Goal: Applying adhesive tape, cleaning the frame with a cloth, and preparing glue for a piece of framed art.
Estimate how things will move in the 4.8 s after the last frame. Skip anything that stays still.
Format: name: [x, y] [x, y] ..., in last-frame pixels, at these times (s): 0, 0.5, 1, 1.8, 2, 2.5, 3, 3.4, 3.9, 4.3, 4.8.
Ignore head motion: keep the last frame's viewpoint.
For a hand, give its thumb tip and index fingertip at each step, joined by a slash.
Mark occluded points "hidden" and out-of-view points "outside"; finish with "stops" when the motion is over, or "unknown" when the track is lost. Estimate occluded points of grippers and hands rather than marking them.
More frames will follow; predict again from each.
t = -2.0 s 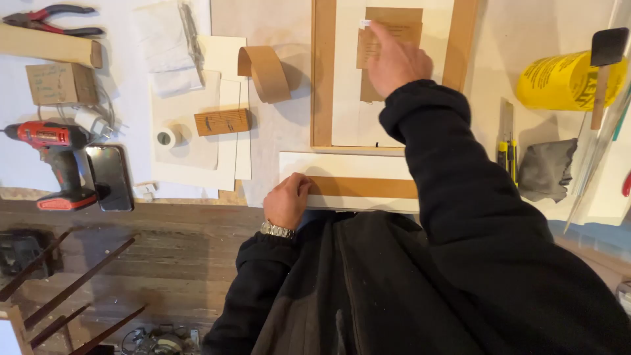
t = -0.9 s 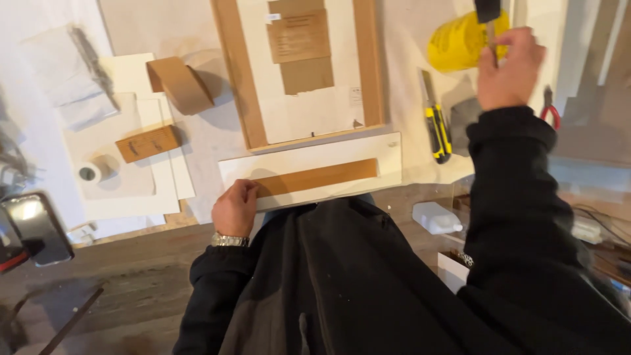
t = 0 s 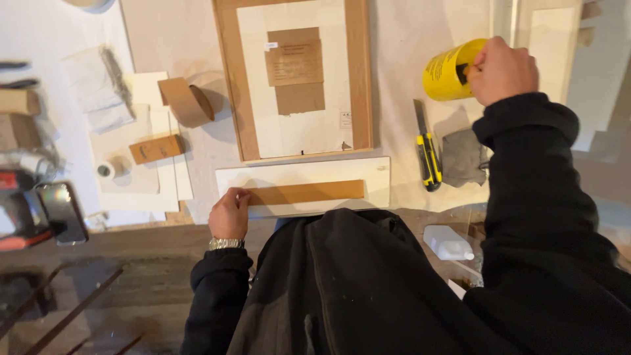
black foam brush with wooden handle: [471, 72] [523, 51] [472, 109] [384, 194] [384, 189] [319, 186] [290, 191] [330, 181] [349, 177] [398, 181] [369, 189]
left hand: [246, 195]/[244, 195] [251, 193]/[247, 192] [257, 203]/[257, 194] [244, 211]/[251, 196] [245, 211]/[251, 195] [245, 210]/[250, 196] [246, 209]/[251, 195] stops
right hand: [471, 68]/[482, 64] [519, 76]/[516, 65] [501, 145]/[495, 141] [393, 188]/[394, 185] [398, 184]/[403, 185] [327, 172]/[336, 179] [303, 178]/[312, 184] [344, 170]/[348, 182] [360, 166]/[369, 172] [414, 169]/[419, 178] [382, 178]/[390, 184]

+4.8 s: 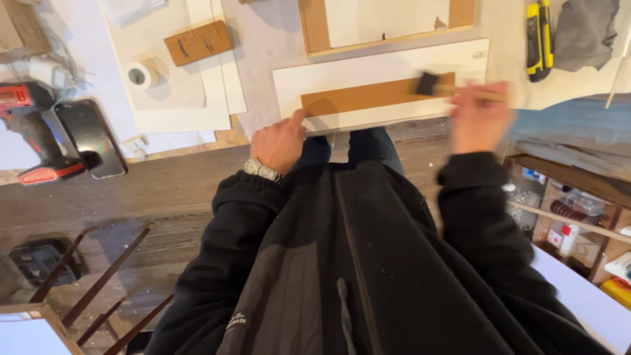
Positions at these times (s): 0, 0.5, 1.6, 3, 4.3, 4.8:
black foam brush with wooden handle: [456, 91] [503, 58] [403, 48] [351, 67] hidden [468, 48]
left hand: [302, 128]/[304, 113] [305, 129]/[305, 112] [309, 153]/[303, 159] [314, 147]/[309, 160] [311, 133]/[304, 101] [302, 132]/[302, 102]
right hand: [466, 81]/[476, 89] [515, 62]/[517, 65] [388, 56]/[400, 42] [346, 75]/[358, 60] [286, 90]/[287, 77] [476, 45]/[479, 61]

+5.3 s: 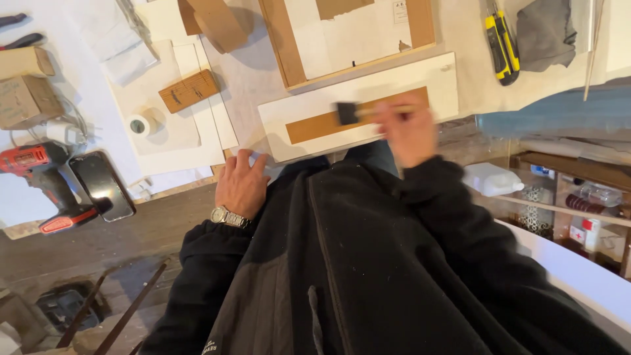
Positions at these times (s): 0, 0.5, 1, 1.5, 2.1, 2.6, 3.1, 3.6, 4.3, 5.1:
black foam brush with wooden handle: [373, 111] [477, 93] [365, 119] [540, 61] outside outside outside outside hidden hidden
strip of brown paper tape: [360, 115] [360, 115] [360, 115] [360, 115] [360, 115] [360, 115] [355, 129] [334, 137] [369, 88] [377, 80]
left hand: [267, 180]/[265, 156] [265, 182]/[264, 156] [268, 181]/[263, 154] [268, 178]/[262, 156] [270, 175]/[259, 161] [277, 177]/[263, 161] [273, 168]/[266, 160] [314, 169]/[303, 148] [299, 109]/[295, 111] [297, 99]/[286, 98]
right hand: [381, 102]/[383, 113] [490, 83]/[495, 94] [373, 112]/[378, 117] [562, 62]/[564, 71] [556, 8]/outside [436, 116]/[433, 112] [434, 116]/[426, 111] [375, 123]/[373, 113] [451, 63]/[449, 64] [459, 53]/[458, 54]

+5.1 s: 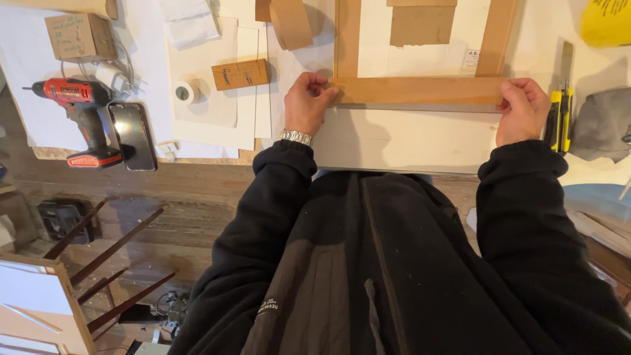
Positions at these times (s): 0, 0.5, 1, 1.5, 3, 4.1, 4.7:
left hand: [335, 89]/[324, 85] [334, 87]/[323, 85] [336, 86]/[323, 84] [338, 97]/[324, 85] [365, 139]/[350, 91] [378, 148]/[370, 100] [425, 149]/[429, 96]
right hand: [509, 85]/[507, 87] [512, 82]/[510, 87] [504, 83]/[507, 84] [502, 82]/[506, 83] [496, 84]/[502, 85] [487, 80]/[492, 82] [483, 81]/[488, 81]

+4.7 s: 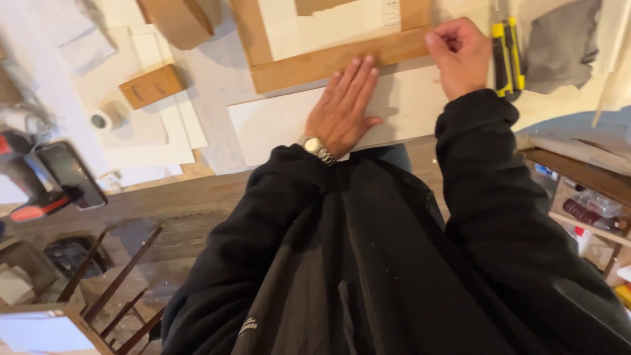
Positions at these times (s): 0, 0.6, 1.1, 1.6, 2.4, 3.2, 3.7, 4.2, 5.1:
left hand: [383, 125]/[372, 68] [402, 121]/[406, 62] [414, 140]/[406, 128] [374, 133]/[350, 147] [416, 122]/[412, 74] [414, 112]/[417, 68] [393, 143]/[372, 135] [331, 176]/[320, 181] [310, 106]/[295, 113]
right hand: [431, 37]/[436, 35] [453, 21]/[453, 27] [408, 44]/[441, 28] [413, 41]/[436, 31] [412, 39]/[437, 30] [411, 38]/[437, 30] [406, 67]/[437, 33] [384, 79]/[404, 43] [298, 69]/[316, 44]

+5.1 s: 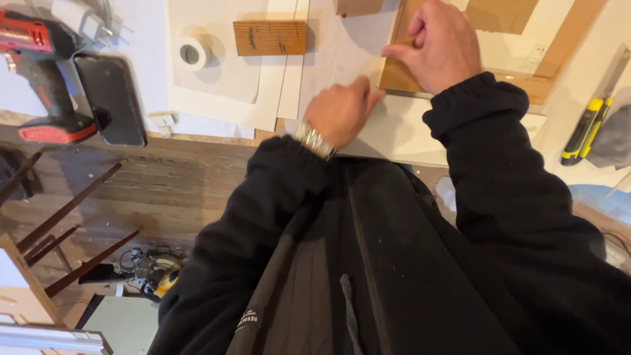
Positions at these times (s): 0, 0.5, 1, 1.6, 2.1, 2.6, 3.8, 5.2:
grey cloth: [615, 136] [615, 136] [615, 136] [615, 136] [615, 136] [615, 136] [394, 172] [440, 80]
left hand: [384, 97]/[360, 98] [378, 79]/[370, 84] [378, 80]/[368, 84] [378, 79]/[371, 80] [373, 80]/[366, 80] [324, 71]/[310, 89] [399, 169]/[391, 151] [343, 4]/[332, 24]
right hand: [386, 53]/[422, 35] [379, 60]/[410, 38] [378, 59]/[411, 35] [379, 56]/[409, 34] [408, 15]/[420, 26] [600, 129]/outside [424, 184]/[418, 165] [441, 97]/[449, 83]

